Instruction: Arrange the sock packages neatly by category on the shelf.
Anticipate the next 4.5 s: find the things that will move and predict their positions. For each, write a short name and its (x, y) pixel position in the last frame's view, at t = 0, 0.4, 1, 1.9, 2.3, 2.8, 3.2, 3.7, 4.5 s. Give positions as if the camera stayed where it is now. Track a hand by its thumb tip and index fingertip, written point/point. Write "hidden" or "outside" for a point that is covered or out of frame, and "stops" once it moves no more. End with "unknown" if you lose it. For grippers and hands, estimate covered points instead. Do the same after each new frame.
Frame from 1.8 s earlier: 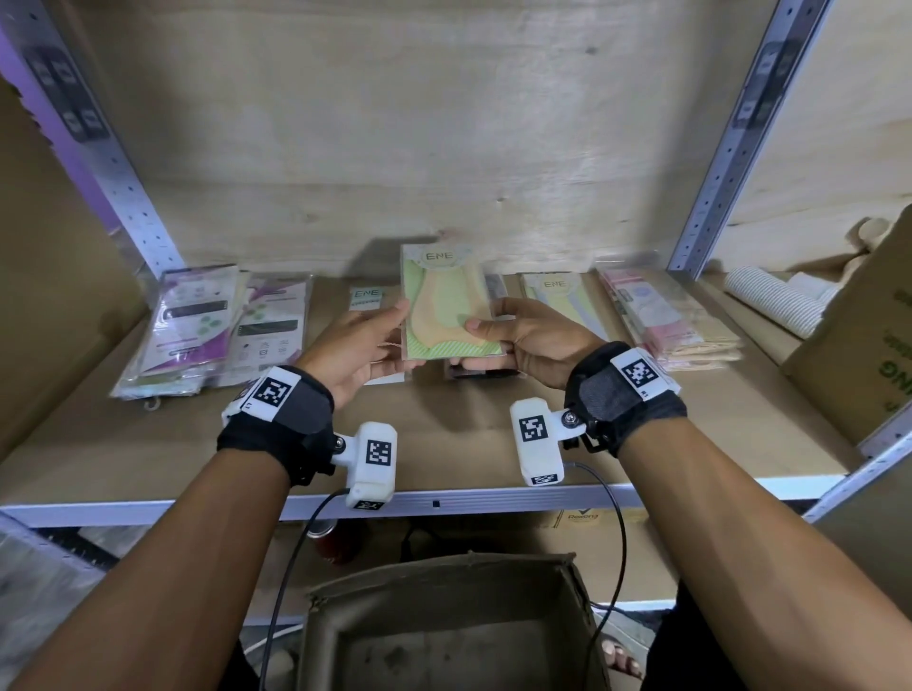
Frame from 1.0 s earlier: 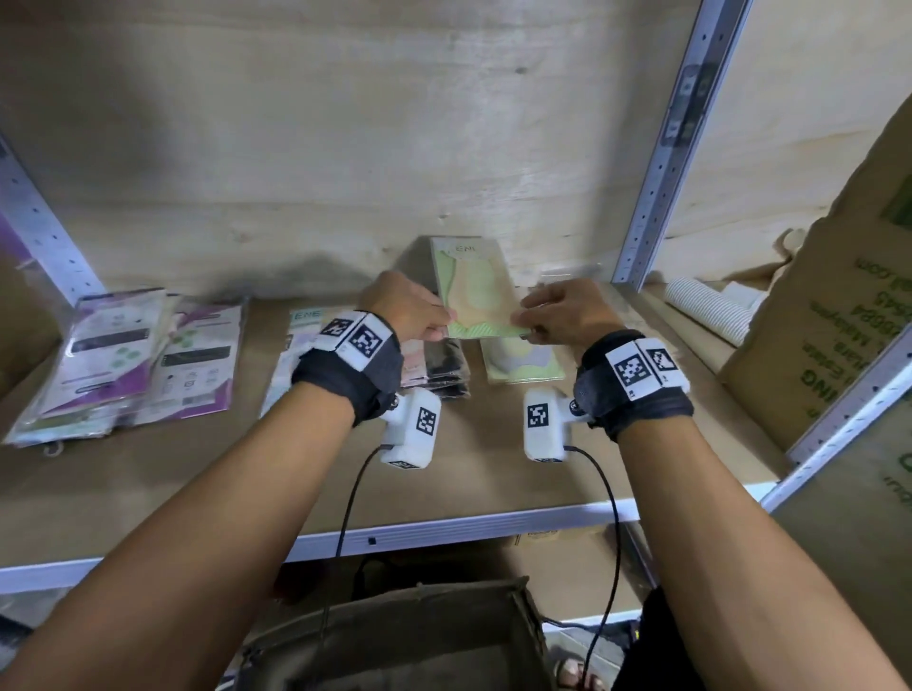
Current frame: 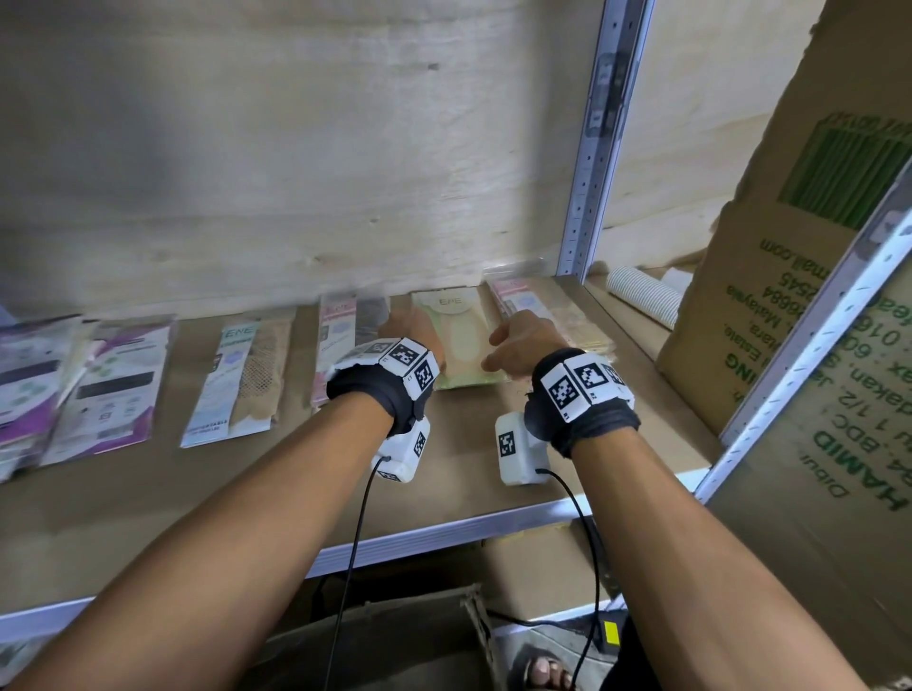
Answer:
green package of beige socks: (456, 336) (436, 323) stops
purple and white sock package: (114, 386) (114, 386) (114, 386) (114, 386) (94, 396) (118, 358) (144, 354) (267, 368) (334, 390)
left hand: (438, 350)/(417, 340) (427, 340)/(416, 337) (420, 314)/(407, 316) (2, 393)/(19, 408) outside (14, 343)/(43, 363) (109, 336)/(123, 341) (197, 341)/(208, 334) (221, 343)/(235, 353)
right hand: (488, 363)/(496, 346) (485, 357)/(488, 332) (481, 341)/(485, 326) (145, 386)/(150, 381) (84, 407)/(119, 399) (153, 337)/(138, 332) (183, 394)/(178, 368) (312, 353)/(316, 339) (381, 374)/(381, 370)

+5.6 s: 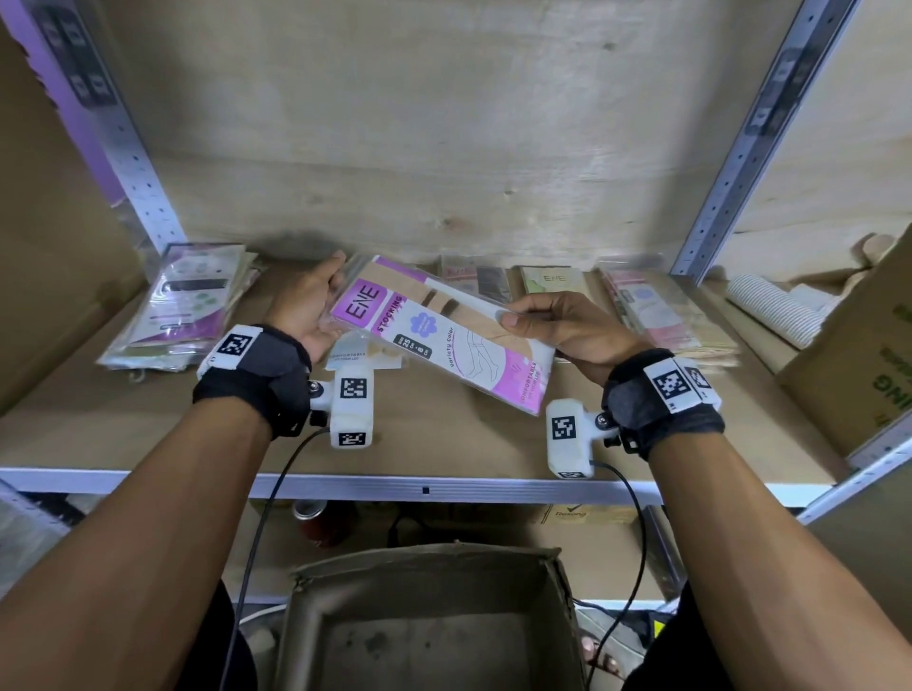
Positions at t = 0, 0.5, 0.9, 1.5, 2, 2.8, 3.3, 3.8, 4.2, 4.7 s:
purple and white sock package: (443, 333) (454, 331) (451, 335) (460, 269) (444, 284) (375, 272) (354, 310) (353, 312) (336, 319) (336, 319)
left hand: (343, 256)/(353, 272) (352, 245)/(364, 283) (350, 254)/(351, 282) (380, 243)/(424, 301) (435, 318)/(433, 312) (362, 306)/(352, 302) (337, 341)/(337, 337) (339, 353)/(335, 342) (277, 295)/(277, 293) (130, 315)/(130, 330)
right hand: (505, 321)/(496, 319) (516, 320)/(508, 316) (515, 324)/(507, 322) (504, 282)/(520, 281) (460, 318)/(476, 317) (415, 307)/(427, 301) (386, 346)/(414, 327) (389, 343)/(410, 319) (379, 308)/(392, 306) (195, 330)/(204, 325)

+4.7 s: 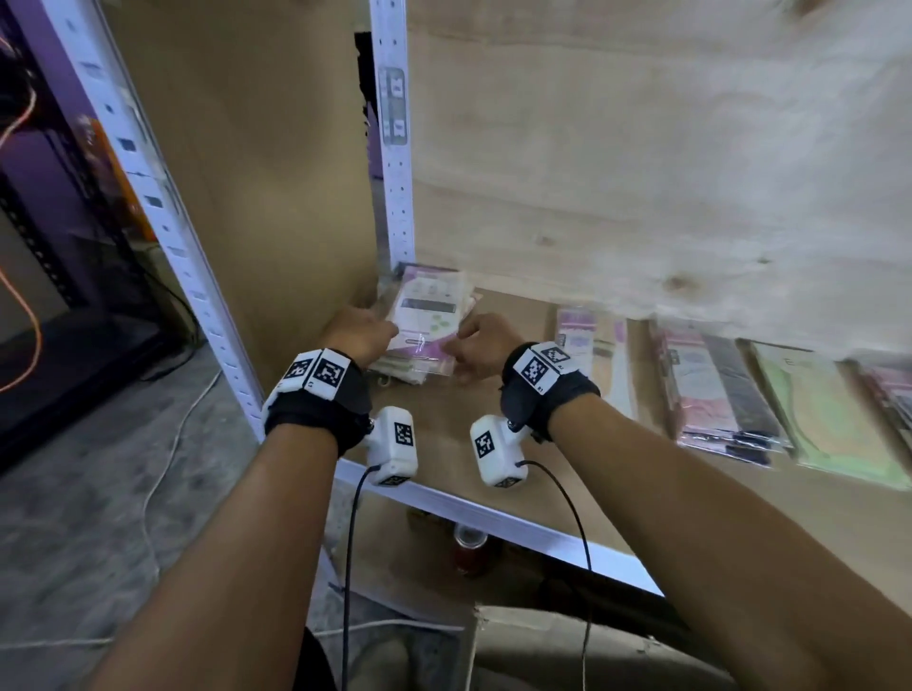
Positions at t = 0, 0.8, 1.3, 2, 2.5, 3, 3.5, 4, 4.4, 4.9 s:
purple and white sock package: (426, 315) (539, 315) (664, 393) (711, 452) (729, 440) (748, 454) (812, 375) (786, 381) (777, 377) (647, 337)
left hand: (393, 327)/(384, 339) (573, 272)/(534, 291) (601, 332)/(580, 310) (627, 319)/(611, 353) (640, 314)/(647, 336) (629, 316)/(637, 345) (703, 343)/(678, 380) (710, 420)/(701, 402) (676, 405)/(671, 396) (574, 360)/(560, 357)
right hand: (438, 351)/(449, 349) (646, 245)/(611, 285) (699, 393)/(675, 385) (741, 445)/(723, 437) (754, 442)/(731, 428) (772, 445)/(747, 425) (789, 380)/(792, 374) (733, 434)/(727, 393) (736, 421)/(728, 398) (640, 375)/(646, 366)

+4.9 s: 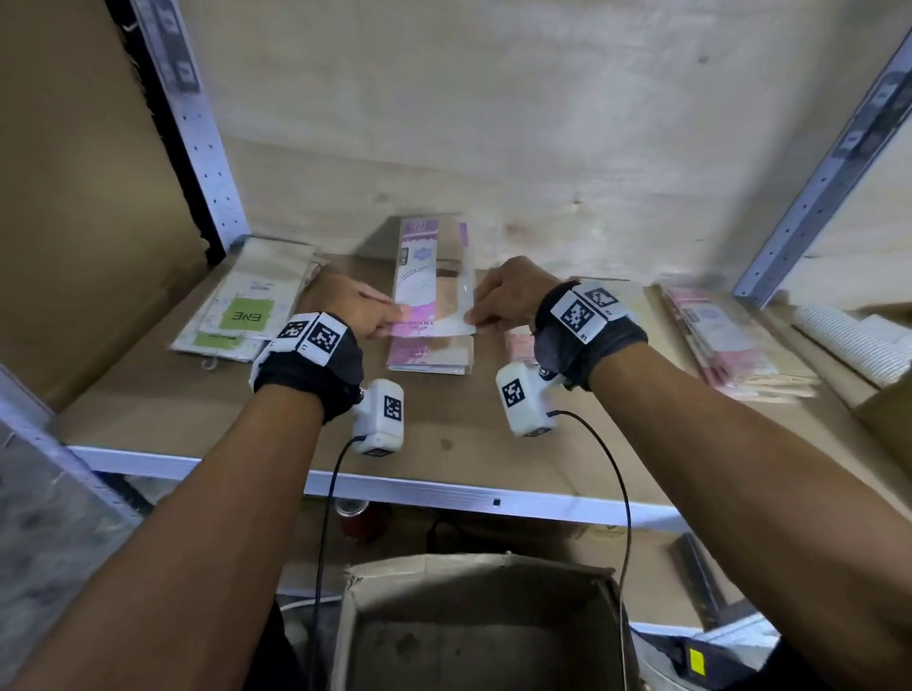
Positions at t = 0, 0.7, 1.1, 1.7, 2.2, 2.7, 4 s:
purple and white sock package: (433, 276) (431, 314) stops
green package of pink socks: (258, 289) (258, 289) (258, 289) (268, 286) (265, 297) (318, 245) (468, 307)
left hand: (407, 313)/(397, 312) (407, 355)/(395, 343) (405, 354)/(397, 343) (248, 281)/(240, 284) (207, 322)/(218, 315) (307, 209)/(296, 203) (443, 250)/(449, 258)
right hand: (467, 319)/(472, 309) (456, 360)/(456, 319) (455, 361)/(460, 321) (379, 291)/(373, 280) (294, 318)/(301, 297) (379, 216)/(360, 242) (510, 356)/(499, 364)

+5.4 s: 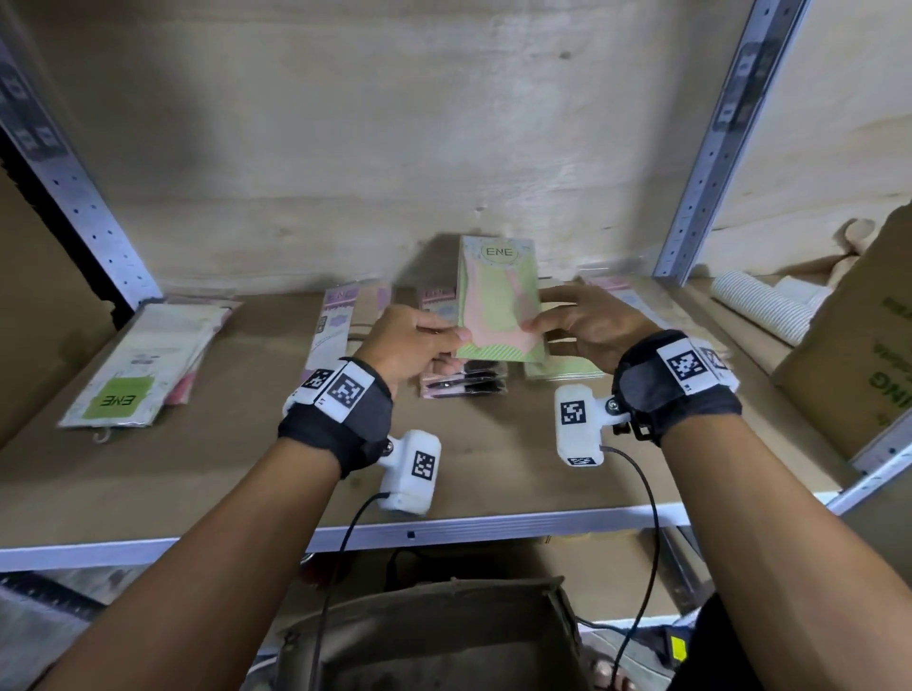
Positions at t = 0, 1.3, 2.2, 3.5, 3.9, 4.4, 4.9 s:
green package of pink socks: (499, 298) (543, 308) stops
green package of white socks: (147, 363) (147, 363) (149, 359) (387, 373) (401, 354) (496, 417) (541, 367)
left hand: (467, 335)/(461, 333) (538, 332)/(513, 319) (115, 373)/(93, 387) (346, 276)/(345, 280) (353, 281)/(353, 283) (471, 321)/(470, 323) (486, 383)/(487, 380)
right hand: (525, 333)/(527, 308) (585, 335)/(592, 317) (205, 380)/(212, 385) (419, 310)/(426, 317) (457, 418)/(454, 408) (500, 322)/(493, 324) (574, 289)/(568, 293)

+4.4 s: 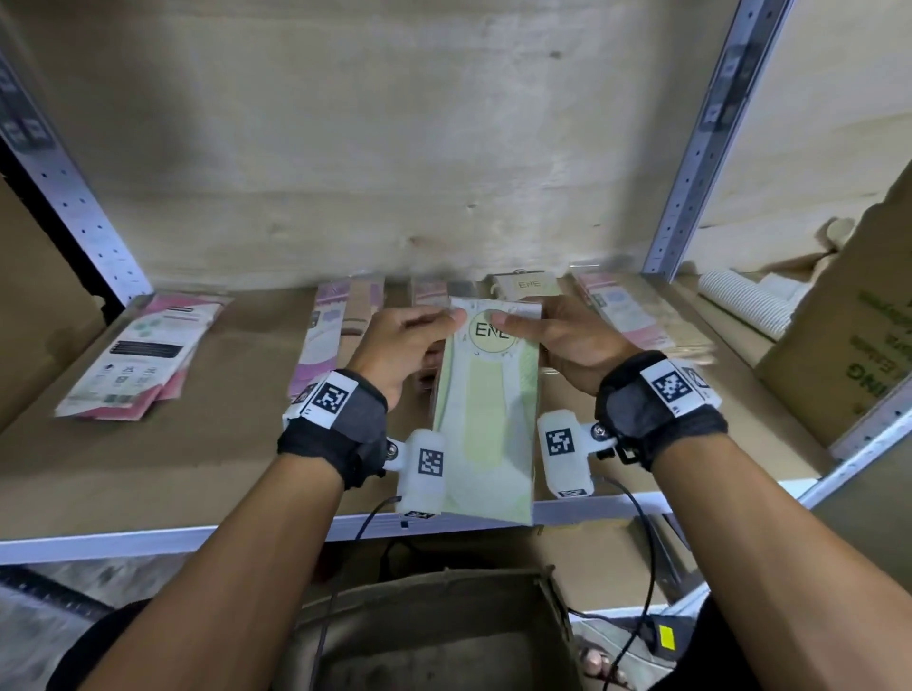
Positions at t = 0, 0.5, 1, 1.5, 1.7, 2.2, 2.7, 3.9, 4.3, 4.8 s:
green package of white socks: (487, 409) (532, 360) (473, 296) (454, 291) (455, 288) (538, 278) (550, 315) (524, 311) stops
pink and white sock package: (142, 355) (142, 355) (142, 355) (142, 355) (142, 355) (142, 355) (142, 355) (142, 355) (147, 354) (165, 358)
left hand: (462, 315)/(462, 318) (477, 376)/(478, 373) (436, 336)/(436, 335) (427, 347)/(424, 337) (439, 341)/(427, 334) (522, 310)/(499, 307) (522, 329)/(503, 310) (257, 308)/(258, 314) (89, 353)/(90, 361) (114, 379)/(112, 380)
right hand: (491, 315)/(484, 318) (563, 283)/(558, 288) (480, 371)/(467, 365) (500, 342)/(502, 344) (504, 334)/(504, 337) (572, 321)/(584, 324) (598, 344)/(604, 327) (461, 328)/(464, 327) (210, 364)/(201, 359) (173, 383)/(183, 378)

